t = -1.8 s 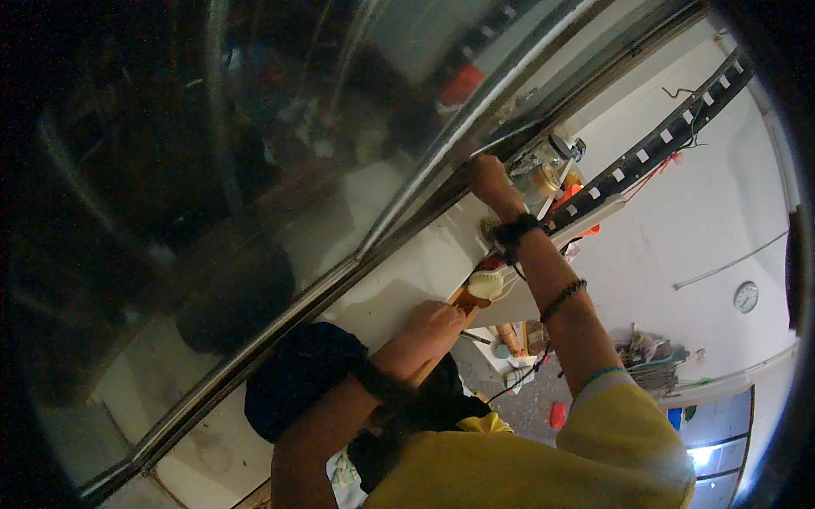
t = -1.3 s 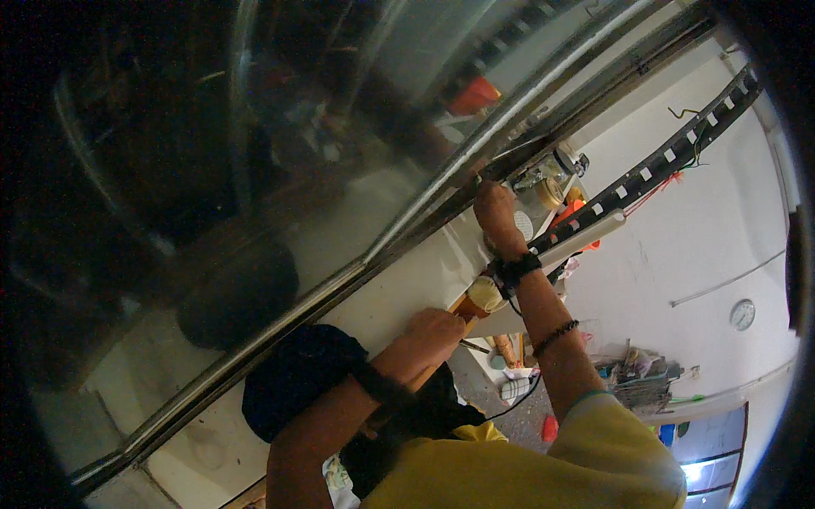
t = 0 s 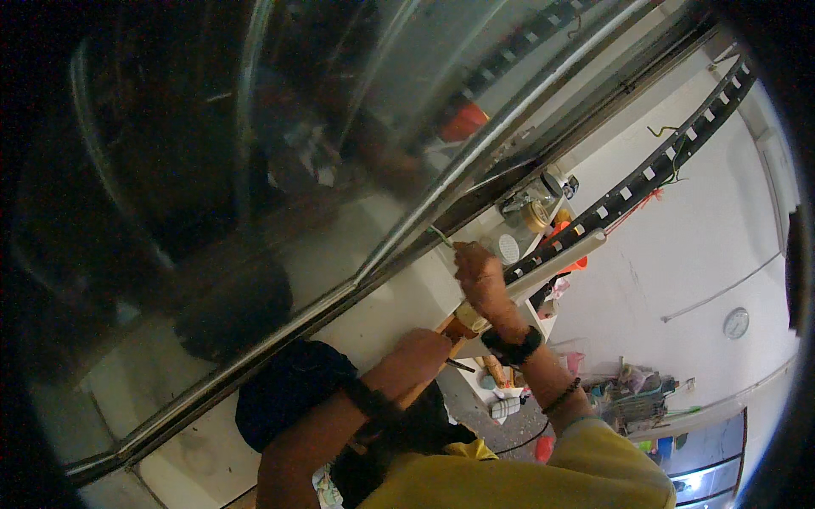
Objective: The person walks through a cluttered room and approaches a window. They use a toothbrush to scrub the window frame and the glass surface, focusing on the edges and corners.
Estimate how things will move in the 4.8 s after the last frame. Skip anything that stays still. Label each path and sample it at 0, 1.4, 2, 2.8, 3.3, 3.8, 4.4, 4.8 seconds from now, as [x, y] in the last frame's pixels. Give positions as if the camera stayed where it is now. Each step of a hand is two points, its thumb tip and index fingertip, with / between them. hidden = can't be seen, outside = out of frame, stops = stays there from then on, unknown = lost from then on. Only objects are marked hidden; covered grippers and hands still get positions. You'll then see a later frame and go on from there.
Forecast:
green toothbrush: [447, 241] [473, 204] [470, 210] [459, 215] [457, 219] [457, 221] [457, 222] hidden
left hand: [446, 357]/[435, 354] [445, 356]/[442, 352] [442, 355]/[440, 355] [447, 359]/[442, 355] [448, 358]/[445, 354] [447, 359]/[442, 355] [450, 359]/[444, 354] [445, 356]/[455, 346]
right hand: [463, 257]/[458, 247] [467, 187]/[473, 196] [471, 208]/[469, 203] [457, 210]/[451, 201] [458, 214]/[453, 204] [467, 206]/[464, 198] [459, 219]/[459, 213] [472, 213]/[468, 209]

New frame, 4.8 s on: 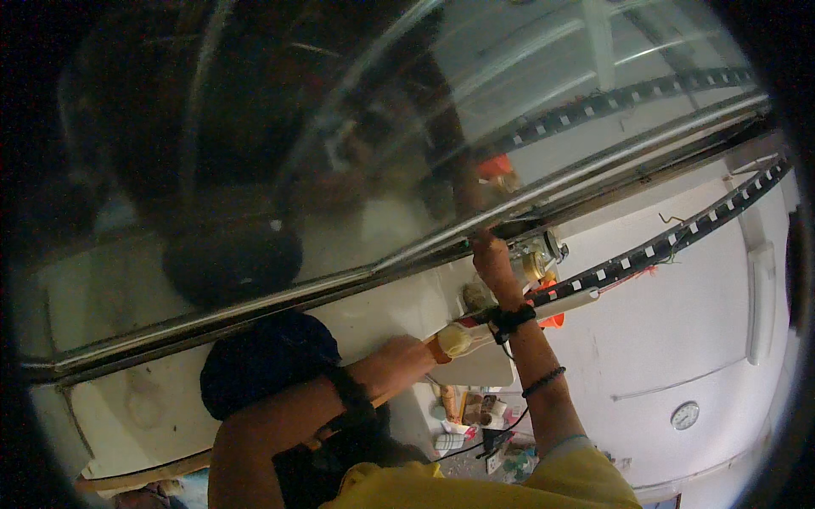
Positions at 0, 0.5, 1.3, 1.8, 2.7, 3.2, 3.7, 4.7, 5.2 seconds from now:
green toothbrush: hidden hidden hidden [483, 233] [479, 249] [472, 250] [472, 256] [456, 254] [463, 259]
left hand: [417, 370]/[428, 363] [415, 369]/[411, 368] [417, 366]/[414, 367] [419, 367]/[417, 362] [407, 370]/[404, 368] [402, 371]/[403, 367] [406, 370]/[405, 366] [408, 371]/[409, 365] [404, 371]/[401, 368]
right hand: [475, 244]/[473, 239] [472, 233]/[475, 234] [476, 238]/[479, 233] [490, 230]/[488, 230] [480, 254]/[483, 250] [474, 253]/[476, 248] [473, 262]/[474, 259] [457, 259]/[454, 257] [474, 264]/[472, 260]

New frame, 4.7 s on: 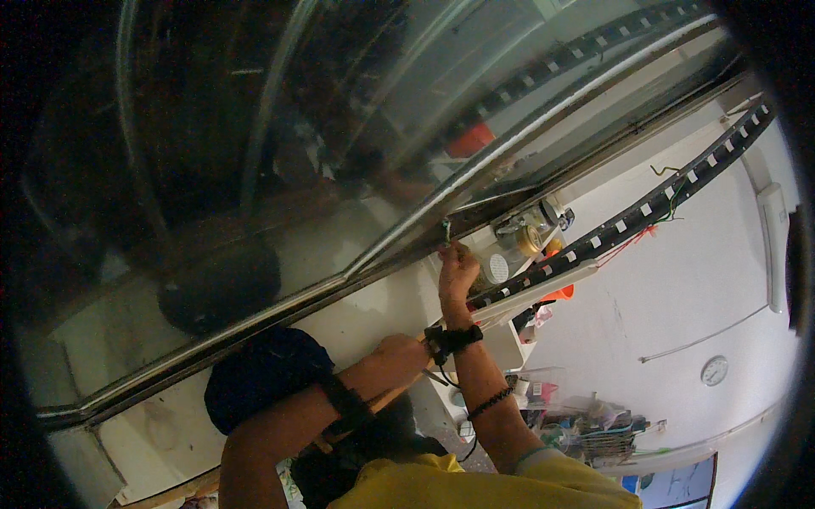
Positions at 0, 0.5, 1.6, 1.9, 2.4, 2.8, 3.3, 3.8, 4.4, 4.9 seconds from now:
green toothbrush: [450, 241] [456, 245] [446, 246] [448, 235] [447, 236] [471, 240] [462, 220] [433, 238] [431, 259] [432, 267]
right hand: [450, 246]/[448, 244] [467, 249]/[466, 245] [456, 257]/[453, 248] [438, 252]/[441, 251] [445, 256]/[449, 254] [476, 250]/[478, 241] [467, 211]/[470, 213] [435, 239]/[432, 236] [438, 269]/[437, 264] [441, 283]/[440, 276]

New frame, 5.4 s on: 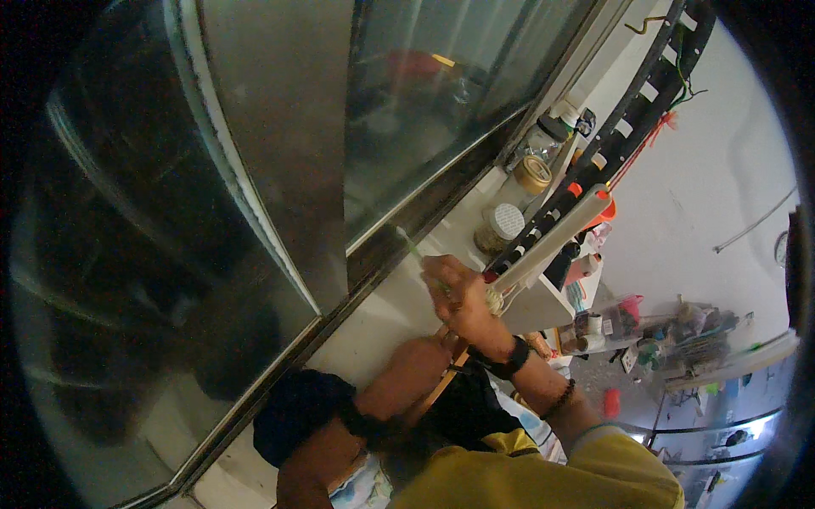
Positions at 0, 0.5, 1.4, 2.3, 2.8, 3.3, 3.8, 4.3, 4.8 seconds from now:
green toothbrush: [423, 261] [421, 259] [423, 234] [410, 254] [466, 166] [473, 162] [479, 159] [485, 156] [485, 154]
thin dark metal tool: [456, 369] [459, 372] [471, 369] [469, 370] [469, 368] [463, 372] [467, 368] [477, 361] [472, 365]
left hand: [440, 359]/[441, 352] [444, 362]/[443, 357] [454, 353]/[449, 340] [454, 358]/[456, 350] [452, 363]/[451, 357] [444, 360]/[449, 354] [458, 356]/[459, 354] [461, 345]/[458, 347] [457, 354]/[460, 353]
right hand: [431, 277]/[427, 267] [436, 277]/[430, 270] [434, 247]/[431, 242] [431, 268]/[427, 262] [467, 153]/[471, 151] [486, 136]/[490, 132] [481, 141]/[493, 139] [477, 145]/[489, 141] [483, 145]/[490, 146]

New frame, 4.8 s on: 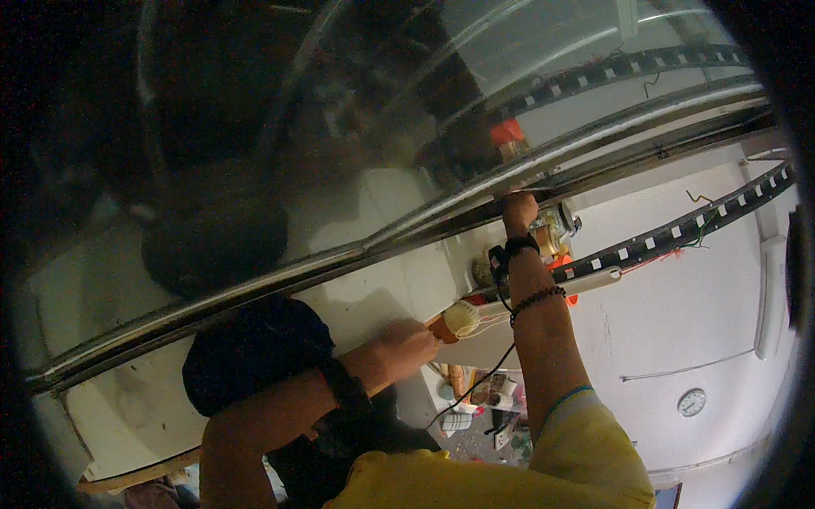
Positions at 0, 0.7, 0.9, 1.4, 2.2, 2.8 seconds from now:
green toothbrush: [508, 204] [510, 203] [506, 204] [493, 207] [495, 221] [463, 229]
thin dark metal tool: [436, 370] [439, 371] [437, 371] [424, 369] [417, 331] [409, 309]
left hand: [427, 355]/[427, 355] [432, 355]/[424, 350] [428, 356]/[422, 352] [409, 353]/[416, 341] [409, 332]/[409, 316] [392, 315]/[402, 285]
right hand: [509, 196]/[512, 201] [513, 192]/[518, 201] [507, 194]/[512, 201] [487, 210]/[488, 210] [487, 239]/[494, 224] [447, 257]/[453, 230]

